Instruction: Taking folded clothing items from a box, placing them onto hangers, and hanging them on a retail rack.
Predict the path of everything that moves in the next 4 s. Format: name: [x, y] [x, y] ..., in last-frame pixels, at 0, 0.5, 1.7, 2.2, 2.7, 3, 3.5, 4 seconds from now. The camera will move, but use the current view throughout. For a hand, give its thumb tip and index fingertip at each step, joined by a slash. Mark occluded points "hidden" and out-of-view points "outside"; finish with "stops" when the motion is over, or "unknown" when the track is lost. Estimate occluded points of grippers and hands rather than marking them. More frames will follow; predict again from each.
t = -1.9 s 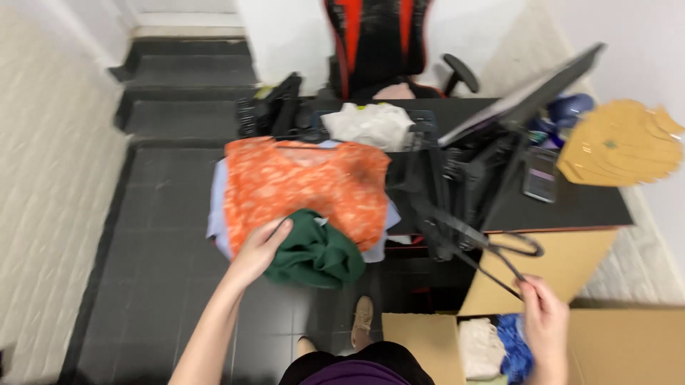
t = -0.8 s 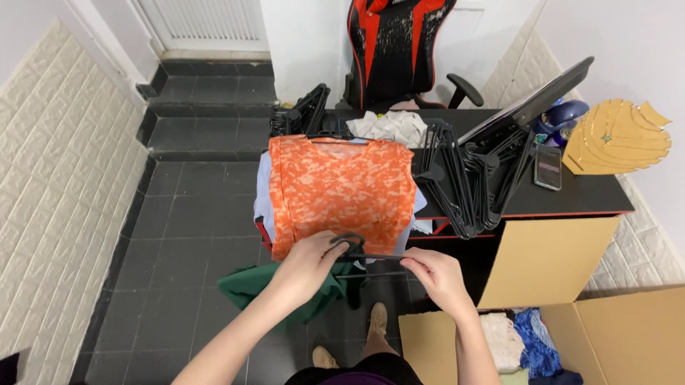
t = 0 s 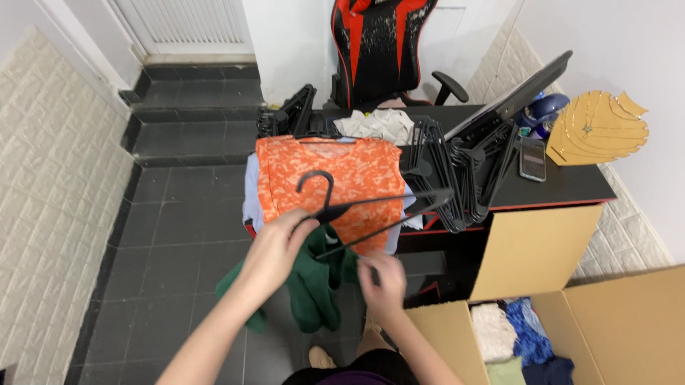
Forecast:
dark green T-shirt: [306, 280] [302, 265] [346, 260] [349, 261] [342, 274] [339, 242] [318, 172] [329, 178]
black plastic hanger: [340, 219] [318, 226] [351, 228] [359, 226] [365, 240] [368, 185] [334, 102] [323, 139]
left hand: [316, 222]/[321, 224] [289, 229]/[298, 226] [317, 237]/[317, 216] [264, 238]/[267, 234] [273, 276]/[269, 266] [271, 274]/[268, 268] [239, 219]/[233, 222] [313, 210]/[314, 201]
right hand: [361, 262]/[361, 260] [381, 230]/[369, 217] [392, 228]/[387, 221] [402, 222]/[397, 219] [409, 240]/[409, 243] [410, 188]/[408, 189] [364, 98]/[364, 100] [342, 133]/[343, 140]

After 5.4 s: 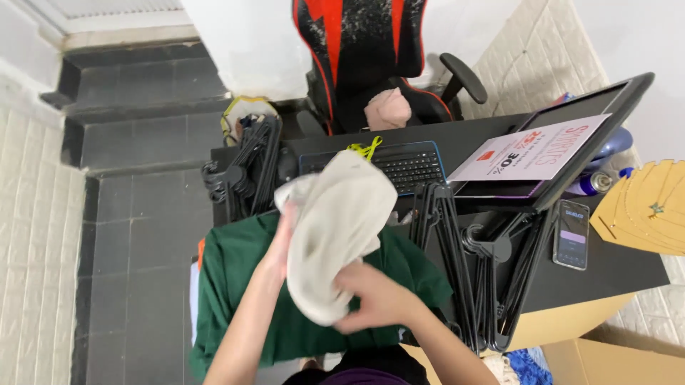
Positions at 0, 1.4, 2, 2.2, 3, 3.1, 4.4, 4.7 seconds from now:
off-white T-shirt: [334, 230] outside outside outside outside outside outside outside
black plastic hanger: hidden hidden hidden hidden hidden hidden [587, 297] [484, 330]
left hand: [295, 195]/[316, 203] outside outside outside outside outside outside outside
right hand: [331, 330]/[337, 302] outside outside outside outside outside [541, 376]/[544, 369] outside

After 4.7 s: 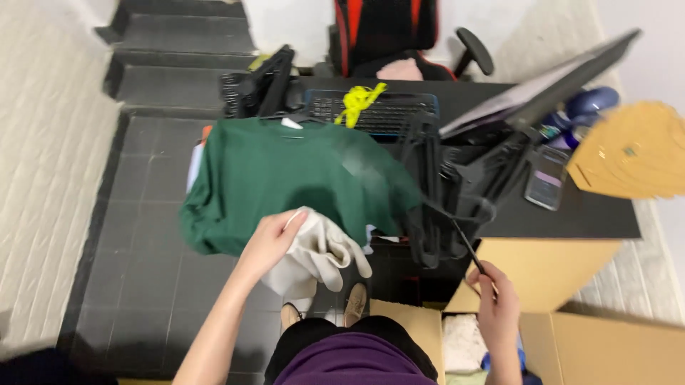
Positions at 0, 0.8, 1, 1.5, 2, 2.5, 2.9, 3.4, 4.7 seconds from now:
off-white T-shirt: [316, 251] [231, 268] [221, 272] [188, 293] [168, 304] [187, 301] [220, 301] [212, 303] [246, 304]
black plastic hanger: [439, 214] [336, 243] [308, 264] [277, 282] [232, 287] [232, 276] [217, 272] [218, 275] [260, 288]
left hand: [304, 214]/[284, 232] [187, 249]/[199, 230] [190, 257]/[197, 246] [181, 281]/[205, 263] [197, 294]/[195, 296] [187, 292]/[200, 279] [152, 302]/[162, 291] [189, 290]/[198, 281] [153, 297]/[163, 293]
right hand: [484, 277]/[475, 268] [426, 263]/[417, 251] [391, 279]/[378, 268] [354, 297]/[344, 287] [297, 296]/[286, 288] [241, 295]/[255, 280] [329, 251]/[325, 245] [274, 278]/[285, 259] [295, 291]/[294, 284]

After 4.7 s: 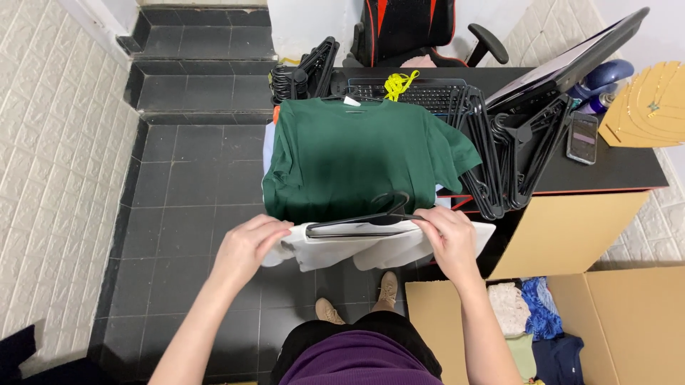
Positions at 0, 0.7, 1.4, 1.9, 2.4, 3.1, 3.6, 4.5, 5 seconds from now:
off-white T-shirt: [359, 244] [348, 252] [350, 249] [350, 191] [353, 164] [352, 170] [344, 157] stops
black plastic hanger: [380, 221] [359, 221] [374, 216] [386, 104] [352, 84] [351, 97] stops
left hand: [289, 233]/[294, 230] [283, 235]/[279, 237] [263, 233]/[262, 225] [283, 212]/[281, 205] [298, 158]/[280, 150] [349, 184]/[354, 181] [350, 214]/[358, 209] [419, 304]/[417, 309] [414, 303]/[410, 303]
right hand: [415, 219]/[410, 215] [420, 223]/[419, 219] [463, 232]/[460, 240] [471, 119]/[470, 128] [404, 89]/[407, 98] [407, 110]/[406, 108] [467, 193]/[464, 195] [546, 362]/[544, 361] [501, 336]/[499, 333]

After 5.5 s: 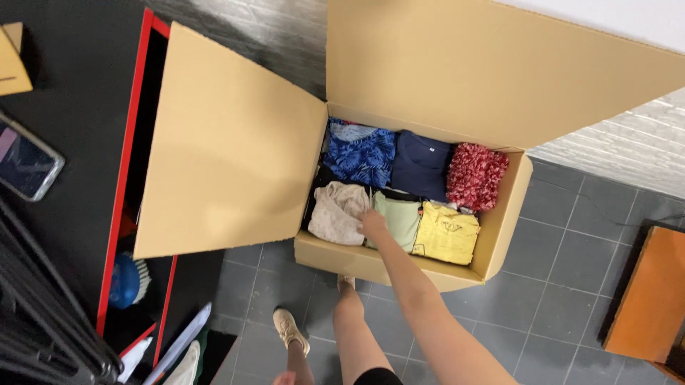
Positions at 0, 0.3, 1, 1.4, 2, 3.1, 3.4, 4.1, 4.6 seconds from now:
cream lace top: [339, 213] [335, 207] [291, 372] outside outside outside outside outside outside
black plastic hanger: hidden hidden hidden hidden hidden outside [38, 355] outside outside
left hand: [300, 368]/[289, 351] [295, 338]/[297, 327] [254, 324]/[236, 308] outside outside outside outside outside outside
right hand: [357, 229]/[358, 217] [342, 234]/[343, 224] [368, 306]/[352, 292] [371, 336]/[381, 304] outside [44, 351]/[33, 333] outside/[135, 364] outside outside

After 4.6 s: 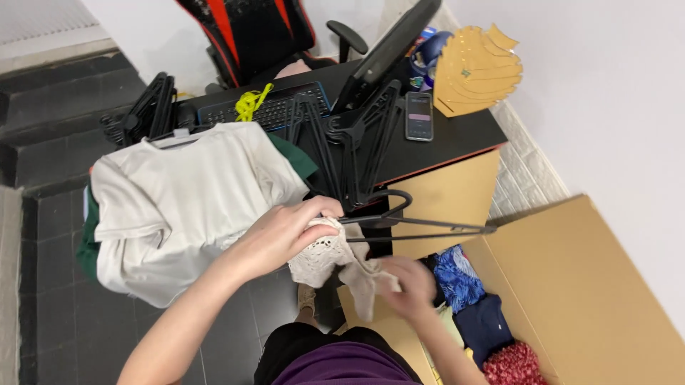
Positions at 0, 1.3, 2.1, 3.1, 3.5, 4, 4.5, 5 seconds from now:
cream lace top: [337, 262] [340, 208] [342, 221] [364, 253] [337, 260] [342, 272] [345, 266] [360, 268]
black plastic hanger: [387, 225] [325, 173] [335, 187] [356, 213] [337, 227] [362, 228] [370, 234] [370, 232]
left hand: [333, 231]/[338, 214] [268, 178]/[272, 176] [287, 182]/[293, 181] [279, 209]/[280, 209] [273, 223]/[279, 230] [259, 248]/[255, 219] [260, 237]/[258, 227] [270, 247]/[284, 231]
right hand: [381, 277]/[382, 273] [446, 215]/[453, 211] [437, 207]/[445, 205] [437, 233]/[436, 231] [412, 236]/[412, 233] [442, 235]/[442, 238] [444, 245]/[444, 244] [441, 240]/[443, 243]

